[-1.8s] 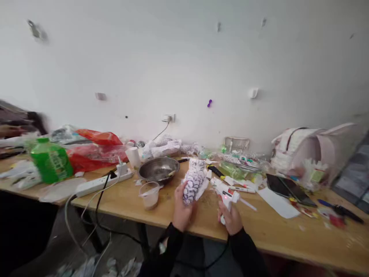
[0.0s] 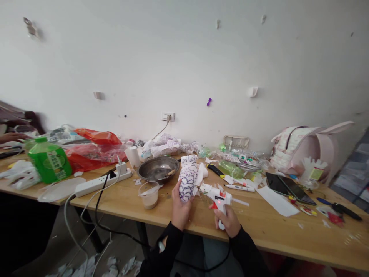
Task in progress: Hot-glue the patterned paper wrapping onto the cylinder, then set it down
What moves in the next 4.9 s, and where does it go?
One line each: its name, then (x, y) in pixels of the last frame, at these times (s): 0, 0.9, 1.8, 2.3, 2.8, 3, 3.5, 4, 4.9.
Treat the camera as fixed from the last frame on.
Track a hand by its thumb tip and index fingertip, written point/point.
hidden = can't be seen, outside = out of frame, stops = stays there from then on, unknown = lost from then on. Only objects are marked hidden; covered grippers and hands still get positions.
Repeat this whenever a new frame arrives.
patterned paper-wrapped cylinder: (189, 179) (195, 182) (197, 185) (196, 184) (196, 184) (196, 184) (197, 185) (196, 184) (194, 185)
white hot glue gun: (220, 199) (224, 175) (227, 178) (220, 176) (220, 175) (222, 175) (223, 178) (228, 192) (216, 194)
left hand: (191, 196)/(181, 180) (195, 201)/(186, 184) (196, 204)/(188, 185) (195, 203)/(188, 186) (195, 203)/(189, 185) (195, 203)/(188, 186) (196, 205)/(190, 187) (192, 198)/(186, 188) (187, 192)/(188, 187)
right hand: (213, 208)/(209, 211) (208, 179)/(211, 184) (212, 184)/(214, 189) (209, 182)/(210, 186) (209, 182)/(210, 185) (211, 182)/(212, 186) (211, 182)/(213, 186) (215, 192)/(212, 196) (207, 200)/(205, 198)

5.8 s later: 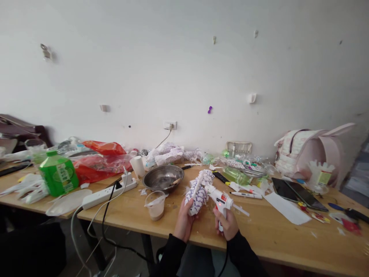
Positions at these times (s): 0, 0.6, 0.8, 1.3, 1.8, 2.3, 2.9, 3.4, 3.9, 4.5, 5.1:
right hand: (214, 206)/(213, 212) (213, 208)/(213, 214) (212, 208)/(212, 215) (211, 211)/(213, 223) (210, 214)/(207, 213) (210, 214)/(208, 210) (212, 213)/(210, 214) (210, 214)/(210, 216) (210, 213)/(209, 216) (210, 214)/(211, 218) (210, 213)/(210, 215)

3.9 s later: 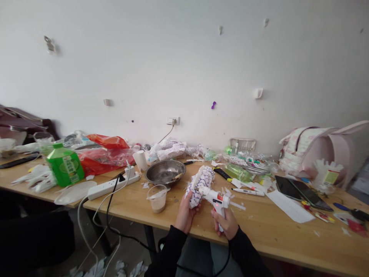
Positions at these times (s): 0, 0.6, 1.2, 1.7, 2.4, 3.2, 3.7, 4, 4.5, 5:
patterned paper-wrapped cylinder: (200, 185) (200, 186) (199, 185) (200, 185) (199, 186) (200, 187) (200, 188) (200, 188) (201, 188) (206, 190)
white hot glue gun: (219, 201) (219, 201) (218, 201) (218, 201) (220, 199) (224, 198) (226, 198) (225, 199) (234, 197) (238, 198)
right hand: (211, 209)/(210, 212) (211, 209)/(212, 214) (211, 209)/(211, 211) (211, 207)/(210, 202) (212, 206)/(210, 210) (218, 203)/(214, 206) (219, 203)/(214, 203) (216, 204)/(213, 205) (226, 201)/(221, 201) (231, 202)/(223, 200)

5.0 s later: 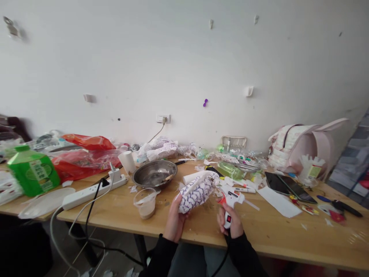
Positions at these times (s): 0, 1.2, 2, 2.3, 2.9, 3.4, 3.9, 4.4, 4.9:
right hand: (224, 203)/(216, 200) (223, 203)/(220, 213) (223, 203)/(222, 218) (224, 203)/(223, 216) (225, 203)/(216, 201) (229, 201)/(217, 203) (228, 200)/(218, 208) (229, 200)/(222, 212) (230, 200)/(224, 212)

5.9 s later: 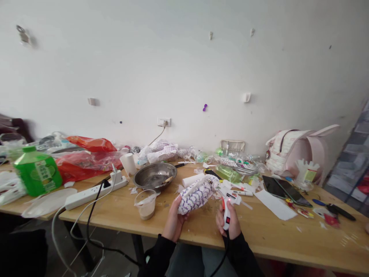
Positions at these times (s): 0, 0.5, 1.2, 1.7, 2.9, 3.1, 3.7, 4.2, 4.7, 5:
right hand: (227, 202)/(220, 211) (227, 202)/(221, 213) (226, 202)/(217, 209) (227, 203)/(216, 204) (226, 202)/(215, 204) (226, 203)/(215, 205) (225, 202)/(218, 212) (225, 202)/(219, 214) stops

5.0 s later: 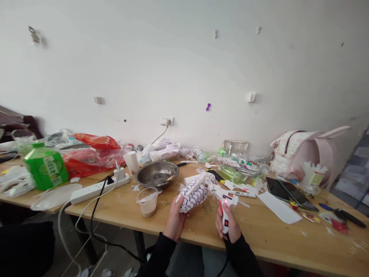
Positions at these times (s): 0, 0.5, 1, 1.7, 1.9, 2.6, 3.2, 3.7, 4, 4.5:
right hand: (223, 202)/(219, 216) (222, 204)/(218, 217) (220, 204)/(216, 218) (220, 205)/(212, 213) (220, 204)/(213, 214) (219, 205)/(213, 217) (222, 203)/(216, 214) (224, 202)/(218, 212) (226, 202)/(219, 211) (228, 201)/(221, 210)

